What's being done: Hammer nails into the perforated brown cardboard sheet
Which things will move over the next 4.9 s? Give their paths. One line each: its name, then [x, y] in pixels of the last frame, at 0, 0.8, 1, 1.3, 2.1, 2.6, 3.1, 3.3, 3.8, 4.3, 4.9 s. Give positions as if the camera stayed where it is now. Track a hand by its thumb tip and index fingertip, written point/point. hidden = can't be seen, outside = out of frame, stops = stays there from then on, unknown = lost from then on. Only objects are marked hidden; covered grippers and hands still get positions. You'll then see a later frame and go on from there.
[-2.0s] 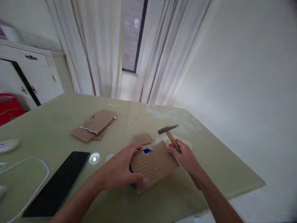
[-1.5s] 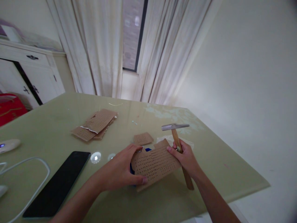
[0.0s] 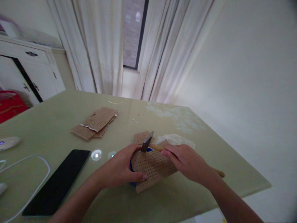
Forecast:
hammer with wooden handle: [174, 154] [187, 149] [184, 149] [181, 144] [178, 139] [176, 141] [177, 144] [177, 147] [178, 147] [177, 140] [176, 145]
small metal nail: hidden hidden hidden hidden [133, 142] [142, 145] [143, 146] [144, 148] [145, 148] [144, 145] [143, 145]
left hand: [145, 175]/[146, 150] [144, 179]/[144, 150] [144, 174]/[144, 149] [135, 146]/[135, 142] [132, 138]/[132, 139] [141, 144]/[142, 147] [142, 146]/[145, 148] [143, 147]/[145, 150] [143, 147]/[146, 150] [141, 145]/[145, 147] [141, 146]/[145, 148]
right hand: [162, 150]/[164, 157] [181, 143]/[180, 152] [180, 143]/[178, 152] [177, 135]/[175, 143] [174, 132]/[171, 138] [172, 133]/[169, 139] [169, 140]/[176, 151] [166, 144]/[171, 153] [166, 144]/[170, 154] [172, 136]/[175, 147] [165, 142]/[169, 151]

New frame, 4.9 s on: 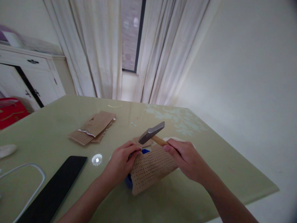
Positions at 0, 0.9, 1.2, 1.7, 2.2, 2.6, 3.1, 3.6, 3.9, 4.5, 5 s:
hammer with wooden handle: [174, 150] [172, 144] [173, 148] [172, 143] [169, 149] [171, 144] [168, 154] [170, 144] [168, 148] [169, 145] [168, 145]
large notched perforated cardboard sheet: [153, 166] [150, 162] [150, 163] [150, 162] [149, 162] [150, 164] [147, 166] [149, 177] stops
small metal nail: [141, 151] [139, 146] [139, 147] [138, 148] [138, 148] [136, 147] [133, 146] [130, 145] [131, 148] [126, 144] [137, 156]
left hand: [139, 151]/[143, 153] [137, 148]/[139, 150] [137, 148]/[139, 149] [137, 148]/[139, 151] [137, 149]/[139, 153] [140, 157]/[139, 149] [141, 164]/[140, 151] [126, 144]/[126, 148] [128, 148]/[130, 149] [125, 144]/[126, 146] [135, 154]/[137, 158]
right hand: [162, 146]/[167, 156] [161, 141]/[170, 147] [160, 147]/[170, 149] [165, 139]/[171, 149] [156, 145]/[164, 154] [161, 141]/[170, 151] [155, 151]/[164, 160] [165, 134]/[160, 141] [162, 139]/[159, 146] [164, 137]/[160, 143] [163, 137]/[160, 143]

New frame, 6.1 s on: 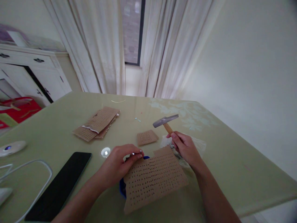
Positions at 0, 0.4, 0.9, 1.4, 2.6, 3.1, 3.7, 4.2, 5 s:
hammer with wooden handle: [177, 142] [181, 153] [182, 159] [186, 150] [185, 154] [186, 149] [183, 156] stops
left hand: [141, 154]/[144, 158] [142, 154]/[145, 160] [142, 155]/[144, 163] [140, 152]/[145, 155] [144, 174]/[144, 153] [144, 173]/[144, 154] [144, 173]/[144, 156] [144, 173]/[144, 157] [145, 156]/[145, 155]
right hand: [171, 133]/[168, 139] [171, 149]/[177, 160] [167, 153]/[169, 163] [177, 143]/[179, 155] [168, 147]/[178, 151] [173, 144]/[182, 155] [164, 150]/[172, 160] stops

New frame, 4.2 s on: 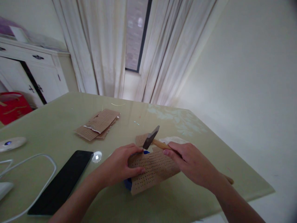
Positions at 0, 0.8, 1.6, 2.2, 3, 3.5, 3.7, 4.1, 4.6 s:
hammer with wooden handle: [179, 154] [179, 154] [180, 153] [176, 153] [173, 148] [171, 151] [179, 145] [177, 154] [172, 150]
large notched perforated cardboard sheet: [154, 168] [155, 169] [153, 165] [151, 164] [151, 161] [151, 163] [151, 163] [151, 165] [149, 163]
small metal nail: [143, 152] [143, 152] [143, 149] [142, 149] [141, 146] [140, 145] [140, 144] [139, 143] [134, 139]
left hand: [145, 170]/[144, 156] [145, 155]/[145, 154] [142, 151]/[146, 151] [143, 149]/[145, 154] [141, 147]/[142, 152] [141, 148]/[142, 152] [141, 147]/[143, 149] [140, 145]/[142, 149] [139, 142]/[140, 142]
right hand: [164, 150]/[169, 158] [165, 150]/[169, 158] [165, 148]/[171, 157] [163, 148]/[169, 156] [159, 144]/[166, 153] [159, 147]/[165, 156] [168, 140]/[174, 148] [162, 149]/[171, 149] [159, 143]/[168, 144]

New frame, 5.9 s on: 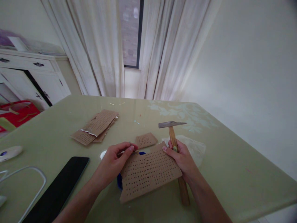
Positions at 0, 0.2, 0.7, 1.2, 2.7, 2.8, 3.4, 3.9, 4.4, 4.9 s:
hammer with wooden handle: [177, 155] [177, 155] [176, 155] [181, 145] [176, 157] [175, 159] [175, 137] [172, 143] [169, 150] [165, 157]
large notched perforated cardboard sheet: [150, 171] [150, 171] [150, 169] [150, 167] [149, 168] [148, 167] [146, 163] [148, 163] [150, 161] [168, 193]
left hand: [135, 146]/[138, 151] [137, 149]/[141, 152] [137, 149]/[138, 155] [139, 150]/[142, 155] [143, 157]/[139, 154] [143, 157]/[138, 155] [135, 148]/[135, 148] [132, 148]/[133, 150] [128, 149]/[131, 146] [122, 170]/[134, 152]
right hand: [162, 147]/[172, 149] [163, 146]/[171, 149] [162, 145]/[170, 149] [171, 138]/[173, 147] [158, 154]/[160, 158] [157, 154]/[160, 160] [171, 134]/[168, 133] unknown

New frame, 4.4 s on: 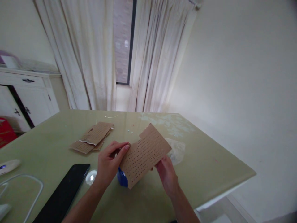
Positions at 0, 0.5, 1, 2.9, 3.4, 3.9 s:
hammer with wooden handle: [158, 152] [156, 158] stops
large notched perforated cardboard sheet: [144, 155] [158, 175] [154, 199] hidden hidden [184, 209]
left hand: [128, 147]/[129, 146] [126, 159]/[133, 147] [119, 196]/[131, 189] unknown

